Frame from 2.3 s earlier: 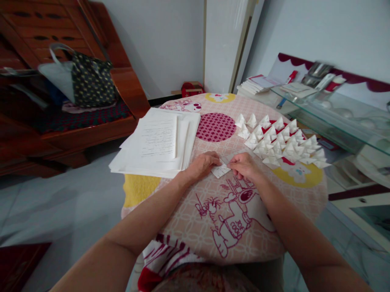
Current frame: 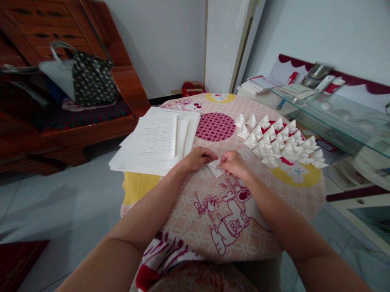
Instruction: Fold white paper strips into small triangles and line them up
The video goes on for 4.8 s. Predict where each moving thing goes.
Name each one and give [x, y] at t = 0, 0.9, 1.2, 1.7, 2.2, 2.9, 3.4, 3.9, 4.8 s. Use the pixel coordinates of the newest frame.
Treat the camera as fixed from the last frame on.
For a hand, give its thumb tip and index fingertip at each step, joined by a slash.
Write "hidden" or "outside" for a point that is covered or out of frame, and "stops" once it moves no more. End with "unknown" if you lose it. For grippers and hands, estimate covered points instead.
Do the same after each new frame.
small folded white paper: [216, 168] [217, 168] [216, 167] [218, 169] [222, 149] [227, 156] [225, 155] [220, 167] [222, 165]
left hand: [208, 159]/[217, 161] [210, 165]/[216, 158] [204, 164]/[216, 159] [214, 163]/[217, 160] [216, 152]/[213, 153] [225, 162]/[221, 160] [216, 160]/[215, 161] [212, 170]/[215, 172] [217, 167]/[215, 172]
right hand: [218, 167]/[221, 167] [216, 165]/[220, 166] [219, 165]/[220, 164] [220, 165]/[221, 162] [230, 147]/[232, 153] [225, 157]/[223, 158] [228, 158]/[232, 164] [225, 174]/[222, 176] [226, 167]/[230, 172]

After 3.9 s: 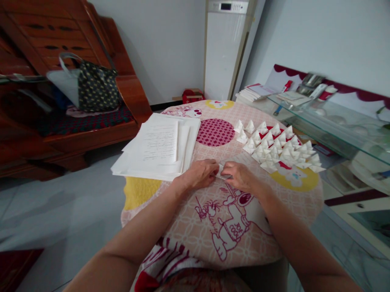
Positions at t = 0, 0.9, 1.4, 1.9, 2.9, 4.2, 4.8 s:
left hand: [213, 175]/[216, 176] [217, 171]/[215, 176] [217, 169]/[213, 174] [216, 170]/[213, 171] stops
right hand: [226, 179]/[223, 180] [227, 172]/[230, 177] [228, 170]/[232, 175] [229, 170]/[230, 174] [227, 171]/[228, 171] [223, 172]/[222, 172] [222, 172]/[222, 172]

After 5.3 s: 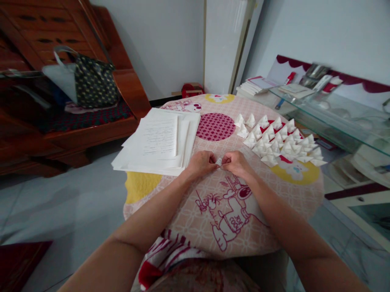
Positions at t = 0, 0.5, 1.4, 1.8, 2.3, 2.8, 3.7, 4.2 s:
small folded white paper: [219, 162] [224, 156] [220, 158] [220, 155] [222, 152] [224, 153] [220, 158] [220, 162]
left hand: [215, 165]/[214, 165] [222, 159]/[217, 160] [222, 152]/[213, 159] [220, 149]/[214, 157] [219, 147]/[215, 154] [221, 147]/[217, 155] [221, 153]/[220, 156] [221, 156]/[219, 160]
right hand: [222, 167]/[222, 166] [224, 160]/[227, 165] [221, 162]/[225, 167] [223, 158]/[223, 161] [224, 153]/[223, 158] [220, 157]/[220, 162] [226, 158]/[223, 163] [223, 159]/[225, 166]

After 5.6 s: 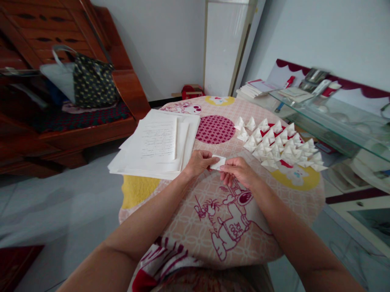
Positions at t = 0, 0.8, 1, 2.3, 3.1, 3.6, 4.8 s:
small folded white paper: [218, 162] [219, 160] [219, 160] [219, 172] [222, 178] stops
left hand: [221, 159]/[212, 165] [222, 152]/[216, 166] [221, 152]/[216, 167] [224, 161]/[211, 170] [221, 173]/[221, 174] [216, 178]/[218, 180] [214, 172]/[212, 176]
right hand: [218, 168]/[222, 175] [220, 165]/[222, 171] [220, 165]/[223, 172] [219, 174]/[226, 178] [228, 177]/[225, 176] [225, 181]/[227, 182] [225, 173]/[227, 176]

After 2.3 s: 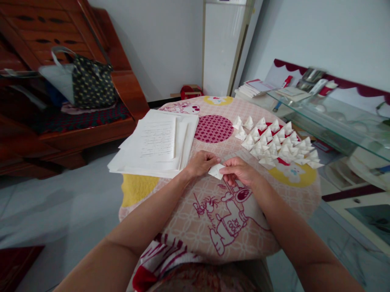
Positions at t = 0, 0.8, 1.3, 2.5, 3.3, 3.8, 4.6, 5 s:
left hand: [222, 159]/[210, 168] [220, 171]/[219, 173] [215, 176]/[217, 178] [213, 170]/[210, 174] [211, 171]/[218, 170] [212, 171]/[220, 173] [216, 172]/[218, 172] [208, 173]/[220, 166]
right hand: [217, 172]/[224, 176] [226, 176]/[223, 174] [224, 180]/[225, 180] [224, 171]/[226, 175] stops

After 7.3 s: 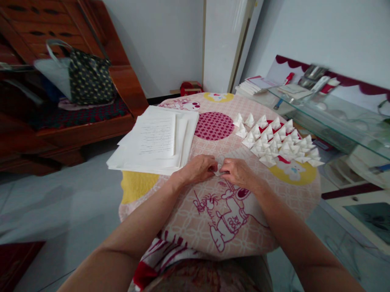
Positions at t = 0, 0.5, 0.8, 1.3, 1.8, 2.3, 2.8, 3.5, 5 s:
left hand: [212, 172]/[215, 175] [214, 171]/[217, 175] [215, 167]/[215, 169] [215, 167]/[215, 169] [215, 166]/[215, 169] [214, 165]/[212, 168] [214, 165]/[213, 166] stops
right hand: [222, 176]/[222, 177] [223, 173]/[224, 179] [224, 172]/[225, 175] [224, 173]/[226, 175] [225, 172]/[227, 175] [223, 170]/[227, 174] [222, 169]/[227, 174] [225, 173]/[227, 173] [219, 167]/[227, 172]

